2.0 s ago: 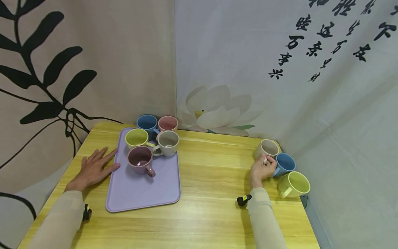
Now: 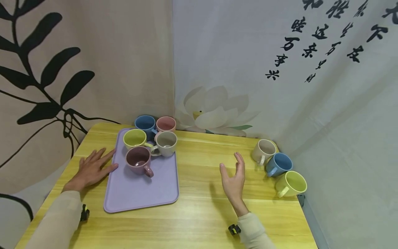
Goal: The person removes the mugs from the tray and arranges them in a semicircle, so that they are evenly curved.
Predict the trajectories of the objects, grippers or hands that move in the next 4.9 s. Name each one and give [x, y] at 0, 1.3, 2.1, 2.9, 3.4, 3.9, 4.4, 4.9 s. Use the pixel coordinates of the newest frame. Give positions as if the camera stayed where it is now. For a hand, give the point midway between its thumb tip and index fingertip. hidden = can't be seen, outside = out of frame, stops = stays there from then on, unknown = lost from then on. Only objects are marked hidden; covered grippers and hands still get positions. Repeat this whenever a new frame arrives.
dark mauve mug: [138, 160] [138, 160] [138, 160] [138, 160] [139, 162] [143, 168] [154, 172] [185, 168]
right hand: [224, 158] [176, 167] [159, 173] [142, 172] [143, 173] [150, 177] [162, 181] [191, 178]

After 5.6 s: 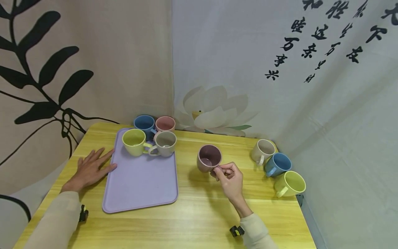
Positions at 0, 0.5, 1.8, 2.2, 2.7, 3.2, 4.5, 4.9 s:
dark mauve mug: [209, 158] [218, 154] [237, 145] [240, 145] [242, 143] [245, 143] stops
right hand: [213, 169] [221, 163] [237, 151] [239, 151] [242, 150] [244, 149] [244, 151] [243, 154]

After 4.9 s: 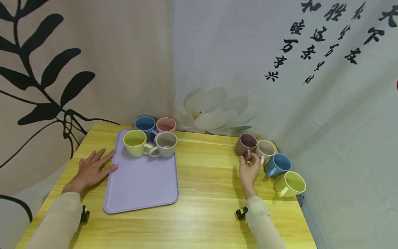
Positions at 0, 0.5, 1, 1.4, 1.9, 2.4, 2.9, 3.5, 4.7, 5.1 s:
right hand: [243, 155] [241, 154] [221, 151] [197, 154] [174, 159] [160, 159] [152, 158] [146, 156] [146, 154] [150, 157]

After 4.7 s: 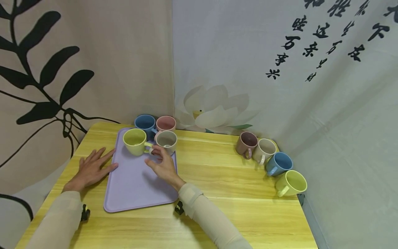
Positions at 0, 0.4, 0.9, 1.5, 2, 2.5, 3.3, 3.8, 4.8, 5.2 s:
light grey mug: [166, 142] [165, 142] [165, 146] [165, 149] [176, 148] [194, 146] [208, 144] [219, 142] [228, 143] [230, 142]
right hand: [145, 153] [150, 156] [162, 158] [167, 158] [178, 157] [194, 155] [208, 152] [219, 150] [228, 149] [230, 149]

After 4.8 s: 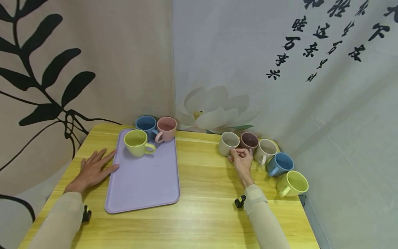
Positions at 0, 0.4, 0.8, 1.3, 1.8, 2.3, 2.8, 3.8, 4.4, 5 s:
right hand: [229, 150] [231, 150] [231, 150] [232, 150] [232, 152] [235, 155] [231, 154] [196, 153] [177, 152] [163, 150]

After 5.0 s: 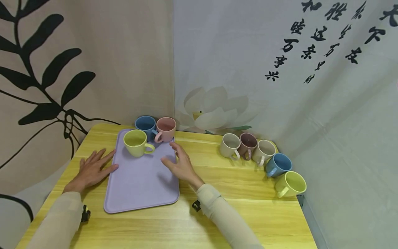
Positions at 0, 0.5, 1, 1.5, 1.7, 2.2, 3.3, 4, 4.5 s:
yellow-green mug: [135, 142] [135, 142] [135, 142] [139, 148] [142, 152] [149, 159] [195, 156] [209, 153] [216, 154]
right hand: [163, 150] [150, 149] [143, 151] [144, 156] [147, 158] [157, 164] [201, 163] [213, 160] [220, 161]

